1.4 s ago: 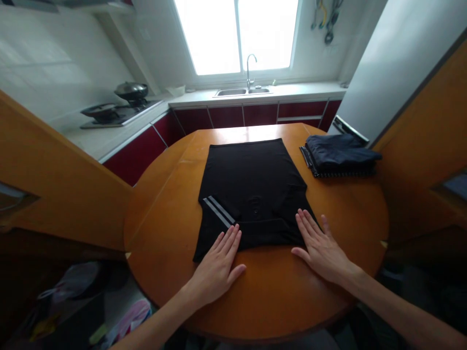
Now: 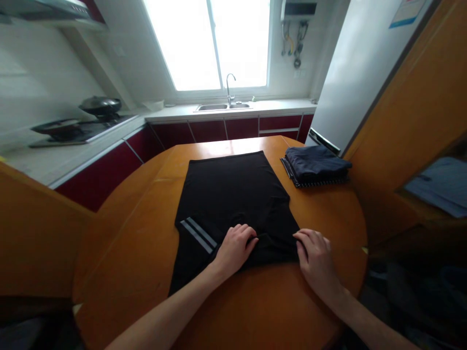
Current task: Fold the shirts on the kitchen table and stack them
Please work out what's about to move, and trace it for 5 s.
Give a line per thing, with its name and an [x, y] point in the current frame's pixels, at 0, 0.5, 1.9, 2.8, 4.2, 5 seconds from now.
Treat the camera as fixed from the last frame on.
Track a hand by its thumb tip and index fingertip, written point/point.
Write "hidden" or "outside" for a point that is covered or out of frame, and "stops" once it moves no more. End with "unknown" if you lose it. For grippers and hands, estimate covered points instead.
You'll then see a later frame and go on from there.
left hand: [256, 239]/[256, 240] [256, 237]/[255, 240] [247, 279]/[252, 245] [182, 306]/[176, 269] [217, 277]/[235, 253] [182, 291]/[203, 279]
right hand: [300, 243]/[292, 238] [276, 279]/[275, 243] [267, 274]/[256, 246] [269, 274]/[260, 247] [276, 260]/[259, 242] [306, 252]/[288, 253]

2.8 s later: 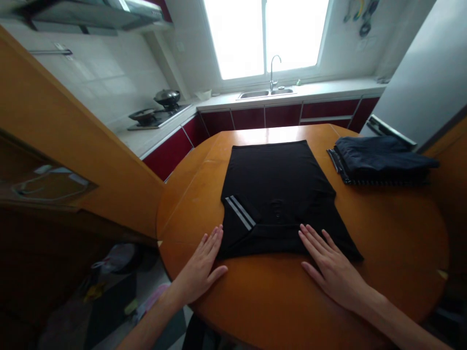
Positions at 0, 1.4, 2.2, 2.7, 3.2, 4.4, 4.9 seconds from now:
black shirt with gray stripes: [279, 196] [279, 196] [278, 196] [280, 217] [278, 204] [274, 192] [275, 192]
left hand: [226, 262]/[223, 232] [254, 248]/[272, 232] [227, 251]/[243, 247] [211, 273]/[226, 269] [224, 214]/[223, 213] [233, 185]/[231, 186] [231, 184]/[229, 183]
right hand: [304, 261]/[298, 233] [313, 249]/[297, 228] [350, 251]/[328, 246] [369, 278]/[346, 272] [333, 208]/[333, 209] [317, 181]/[318, 184] [318, 179]/[319, 181]

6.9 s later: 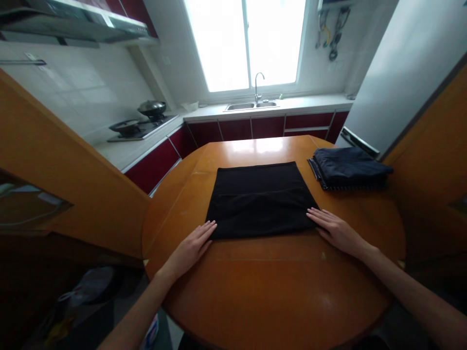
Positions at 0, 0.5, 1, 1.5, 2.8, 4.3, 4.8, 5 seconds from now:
black shirt with gray stripes: [261, 200] [261, 201] [264, 235] [260, 220] [261, 211] stops
left hand: [210, 240]/[218, 224] [209, 235]/[219, 226] [194, 287]/[210, 277] [195, 212]/[196, 206] [259, 205]/[258, 194] [262, 210]/[262, 200] [262, 210]/[263, 201] [266, 215]/[264, 200]
right hand: [317, 227]/[304, 214] [321, 224]/[305, 216] [347, 268]/[327, 260] [324, 198]/[321, 195] [261, 204]/[262, 192] [306, 193]/[311, 187] [302, 201]/[303, 199] [306, 195]/[305, 192]

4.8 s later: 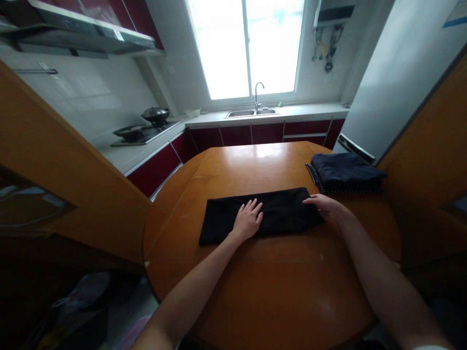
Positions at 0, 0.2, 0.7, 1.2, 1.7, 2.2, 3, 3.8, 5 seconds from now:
black shirt with gray stripes: [261, 215] [263, 212] [274, 215] [255, 218] [252, 219] stops
left hand: [262, 213]/[263, 204] [266, 217]/[264, 203] [279, 212]/[276, 199] [236, 193]/[245, 192] [244, 210]/[246, 201] [236, 210]/[233, 194] [245, 210]/[247, 198] [247, 215]/[244, 200] [223, 209]/[219, 202]
right hand: [300, 204]/[302, 202] [305, 198]/[304, 195] [303, 185]/[305, 184] [242, 200]/[245, 199] [242, 222]/[237, 218] [277, 233]/[268, 208] [276, 233]/[255, 219] [255, 209]/[261, 196] [271, 211]/[274, 206]

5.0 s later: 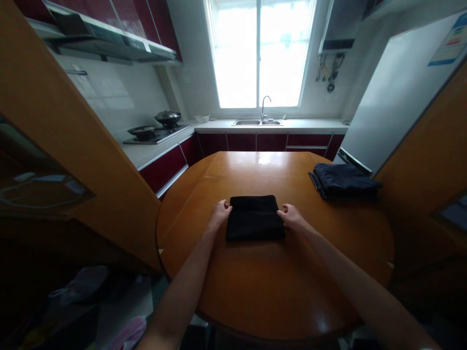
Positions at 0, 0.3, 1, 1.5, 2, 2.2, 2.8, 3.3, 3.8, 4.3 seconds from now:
black shirt with gray stripes: [255, 218] [254, 218] [284, 212] [350, 167] [343, 175] stops
left hand: [231, 207]/[228, 200] [238, 213]/[232, 209] [267, 209]/[264, 195] [328, 163]/[324, 150] [324, 170]/[321, 158] [336, 164]/[333, 155] [336, 167]/[328, 159] [285, 184]/[282, 177] [267, 208]/[268, 199] [269, 209]/[270, 199]
right hand: [277, 211]/[279, 207] [269, 214]/[275, 216] [304, 204]/[301, 201] [371, 158]/[370, 160] [359, 166]/[360, 163] [346, 162]/[346, 157] [356, 167]/[359, 164] [306, 188]/[305, 178] [270, 209]/[268, 199] [271, 209]/[269, 199]

